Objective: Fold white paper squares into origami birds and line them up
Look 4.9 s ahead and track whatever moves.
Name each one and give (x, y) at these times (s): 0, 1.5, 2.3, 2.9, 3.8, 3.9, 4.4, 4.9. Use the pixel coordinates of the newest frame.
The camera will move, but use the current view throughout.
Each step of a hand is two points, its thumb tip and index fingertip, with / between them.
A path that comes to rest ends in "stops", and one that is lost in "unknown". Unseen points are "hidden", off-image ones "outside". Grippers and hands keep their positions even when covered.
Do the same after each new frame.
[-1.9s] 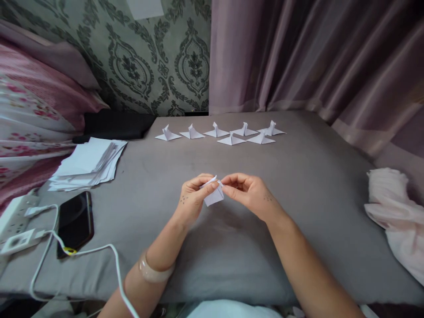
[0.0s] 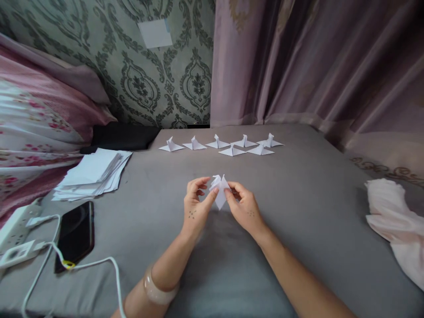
white origami bird: (220, 191) (219, 196) (220, 198) (203, 193) (207, 196) (207, 197) (218, 188) (217, 188)
left hand: (216, 190)/(209, 180) (223, 198)/(225, 195) (225, 199)/(226, 198) (203, 182)/(199, 183) (206, 183)/(205, 184) (207, 184)/(206, 184) (219, 191)/(216, 183) (214, 188)/(215, 182)
right hand: (225, 189)/(221, 187) (226, 190)/(224, 195) (228, 193)/(230, 199) (214, 194)/(212, 195) (217, 198)/(211, 191) (217, 199)/(208, 194) (223, 188)/(224, 190) (222, 191)/(224, 187)

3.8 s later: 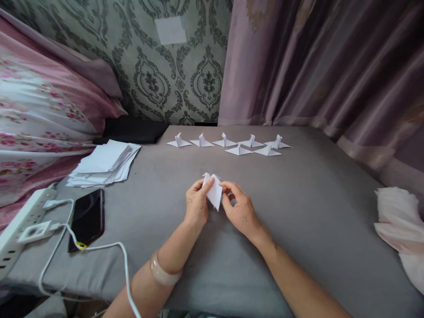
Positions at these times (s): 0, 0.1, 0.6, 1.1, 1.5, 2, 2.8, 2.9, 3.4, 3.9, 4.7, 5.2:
white origami bird: (214, 191) (214, 192) (225, 184) (224, 184) (224, 195) (224, 195) (224, 194) (224, 195) (225, 194) (224, 192) (225, 191) (236, 186)
left hand: (214, 179)/(212, 180) (215, 180)/(213, 180) (227, 187)/(224, 179) (222, 184)/(223, 178) (217, 197)/(222, 192) (217, 192)/(219, 194) (217, 190)/(217, 194) (217, 191)/(217, 194) (217, 192)/(222, 194) (215, 208)/(221, 198) (221, 188)/(218, 191) (231, 204)/(236, 198)
right hand: (224, 193)/(218, 187) (223, 195)/(215, 189) (230, 184)/(230, 186) (229, 187)/(231, 183) (231, 196)/(225, 194) (231, 193)/(229, 195) (230, 190)/(231, 194) (230, 190)/(230, 194) (232, 191)/(232, 191) (233, 201)/(223, 195) (234, 196)/(227, 191) (233, 190)/(224, 193)

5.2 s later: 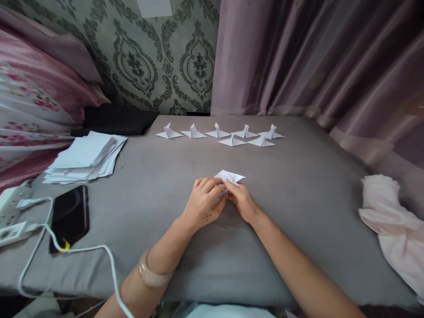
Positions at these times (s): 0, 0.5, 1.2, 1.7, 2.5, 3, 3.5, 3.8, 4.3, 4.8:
white origami bird: (229, 178) (219, 194) (218, 191) (216, 185) (217, 183) (217, 183) (217, 182) (216, 183) (214, 189) (214, 186)
left hand: (223, 196)/(228, 190) (216, 184)/(214, 190) (204, 196)/(212, 193) (212, 196)/(212, 192) (210, 189)/(210, 191) (210, 188)/(211, 190) (213, 201)/(220, 195) (209, 196)/(217, 194) (203, 192)/(209, 188) (206, 190)/(209, 184)
right hand: (225, 182)/(216, 185) (219, 190)/(218, 197) (231, 195)/(222, 190) (227, 190)/(221, 191) (225, 186)/(225, 191) (225, 187)/(227, 191) (222, 187)/(226, 188) (226, 188)/(225, 188) (228, 195)/(220, 195) (220, 192)/(221, 187)

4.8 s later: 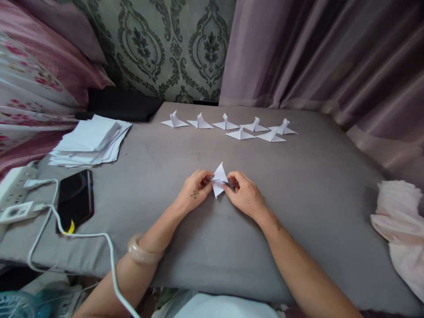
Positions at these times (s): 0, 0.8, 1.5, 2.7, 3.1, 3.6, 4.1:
white origami bird: (219, 180) (220, 176) (218, 178) (207, 143) (209, 133) stops
left hand: (211, 183)/(214, 178) (217, 171)/(220, 165) (212, 179)/(211, 176) (195, 147)/(193, 148) (190, 144)/(190, 147) stops
right hand: (225, 187)/(227, 181) (223, 181)/(225, 183) (223, 185)/(223, 186) (210, 148)/(211, 150) (210, 138)/(212, 139) stops

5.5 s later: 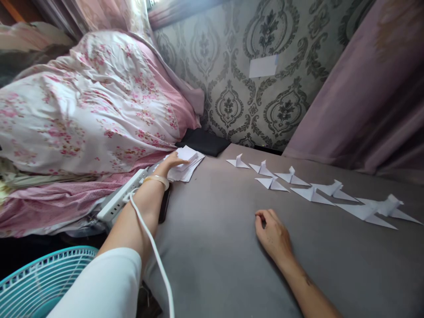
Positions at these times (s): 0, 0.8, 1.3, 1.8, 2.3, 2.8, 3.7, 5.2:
white paper square: (186, 155) (173, 142) (279, 215) (276, 239) (278, 244) (281, 236) (277, 234) (277, 235)
left hand: (189, 162)/(179, 154) (181, 151)/(179, 145) (265, 205)/(261, 209) (262, 231)/(260, 233) (245, 233)/(257, 234) (257, 234)/(256, 234) (256, 228)/(249, 232) (255, 227)/(249, 233)
right hand: (259, 217)/(256, 217) (259, 217)/(256, 216) (307, 214)/(273, 206) (302, 258)/(306, 239) (314, 279)/(296, 260) (307, 260)/(307, 273) (303, 254)/(307, 267) (304, 253)/(307, 267)

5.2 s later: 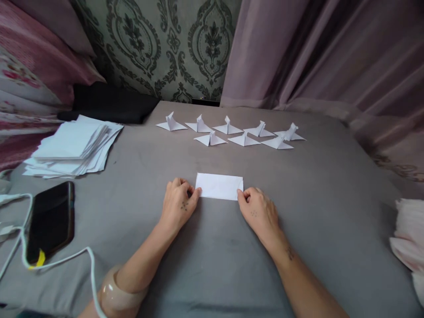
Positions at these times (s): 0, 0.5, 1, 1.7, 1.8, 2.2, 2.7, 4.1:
white paper square: (219, 186) (220, 187) (219, 186) (218, 185) (218, 185) (225, 184) (228, 189) (228, 196)
left hand: (198, 189)/(194, 196) (198, 190)/(195, 186) (211, 192)/(208, 195) (200, 192)/(199, 190) (198, 192)/(199, 191) (190, 195)/(197, 192) (221, 200)/(230, 200) (224, 194)/(217, 181)
right hand: (241, 192)/(243, 201) (240, 193)/(241, 187) (230, 196)/(227, 193) (207, 195)/(233, 183) (211, 195)/(231, 183) (237, 198)/(237, 190) (243, 200)/(240, 194) (234, 198)/(237, 183)

